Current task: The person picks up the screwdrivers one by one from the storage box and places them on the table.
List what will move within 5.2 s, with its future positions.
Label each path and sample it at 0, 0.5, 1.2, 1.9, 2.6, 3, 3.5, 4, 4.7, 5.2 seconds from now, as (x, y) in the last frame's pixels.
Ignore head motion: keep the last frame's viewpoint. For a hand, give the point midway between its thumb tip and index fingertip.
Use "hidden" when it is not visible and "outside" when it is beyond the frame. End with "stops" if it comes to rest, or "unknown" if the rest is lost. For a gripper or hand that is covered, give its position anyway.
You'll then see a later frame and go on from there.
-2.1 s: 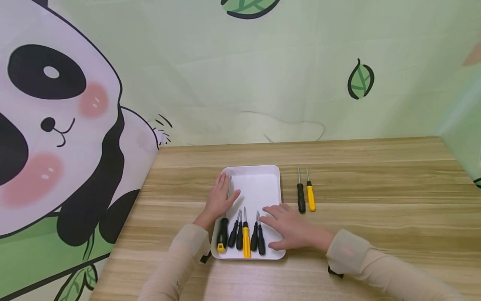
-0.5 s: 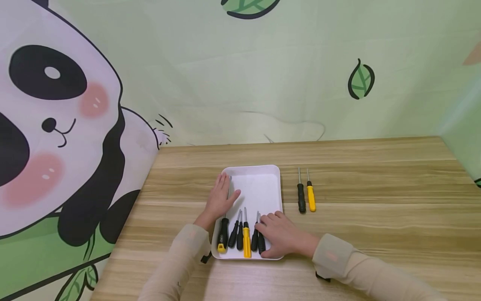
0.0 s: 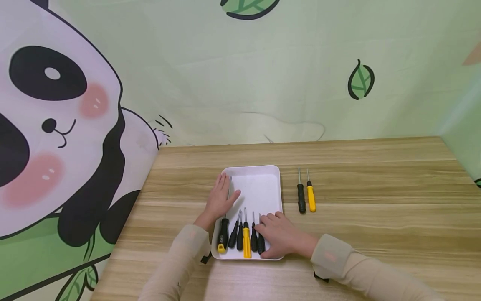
small black screwdriver: (261, 238) (261, 238) (263, 237) (262, 234) (263, 229) (265, 226) (267, 222) (270, 217) (278, 208) (285, 203)
right hand: (253, 235) (253, 235) (254, 233) (254, 231) (256, 226) (257, 223) (259, 219) (262, 215) (270, 206) (277, 201)

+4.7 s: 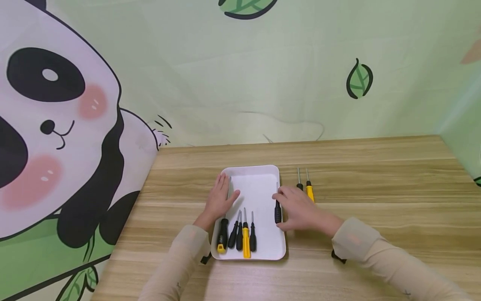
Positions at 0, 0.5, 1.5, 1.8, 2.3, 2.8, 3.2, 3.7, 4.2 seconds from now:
small black screwdriver: (277, 208) (285, 202) (298, 196) (304, 195) (310, 195) (316, 194) (319, 195) stops
right hand: (270, 206) (276, 200) (288, 194) (292, 194) (299, 194) (304, 193) (307, 194) stops

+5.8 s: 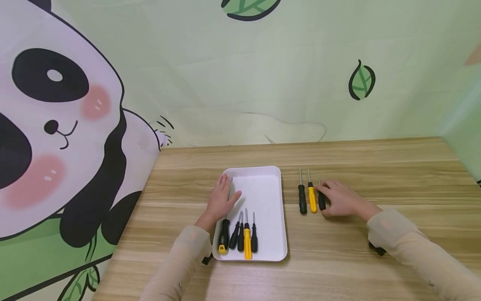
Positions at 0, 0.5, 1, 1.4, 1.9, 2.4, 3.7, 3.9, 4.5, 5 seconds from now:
right hand: (309, 195) (308, 193) (300, 192) (294, 194) (286, 199) (278, 205) unknown

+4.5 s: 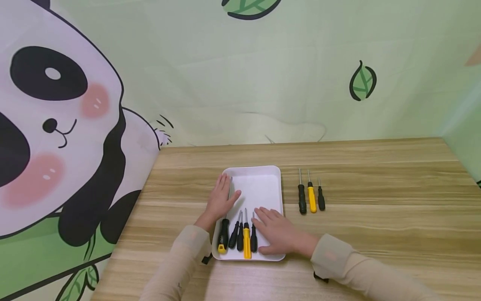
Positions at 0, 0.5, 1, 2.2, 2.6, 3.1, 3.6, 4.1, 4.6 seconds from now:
small black screwdriver: (254, 237) (254, 237) (254, 237) (258, 238) (259, 238) (259, 234) (261, 230) (263, 225) (267, 220)
right hand: (251, 227) (247, 232) (247, 233) (252, 235) (252, 234) (252, 231) (254, 227) (256, 222) (259, 217)

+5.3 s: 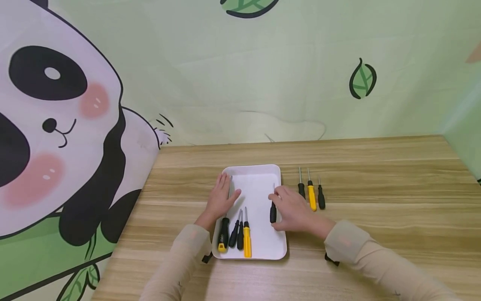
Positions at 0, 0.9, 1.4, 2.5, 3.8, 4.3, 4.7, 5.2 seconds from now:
small black screwdriver: (273, 209) (283, 203) (286, 203) (301, 200) (315, 198) (322, 198) (326, 198) (329, 198)
right hand: (266, 207) (275, 200) (278, 201) (291, 197) (304, 196) (308, 196) (312, 197) (315, 197)

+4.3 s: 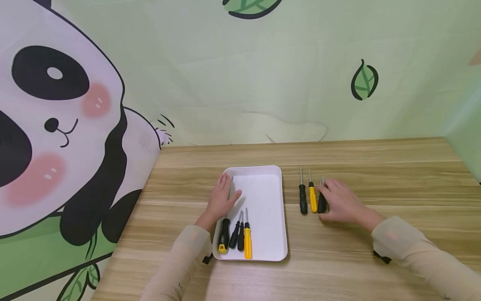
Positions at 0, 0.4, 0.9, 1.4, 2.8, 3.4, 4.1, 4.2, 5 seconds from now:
right hand: (309, 198) (314, 198) (316, 198) (317, 199) (320, 197) (319, 196) (319, 196) (318, 195) (307, 195)

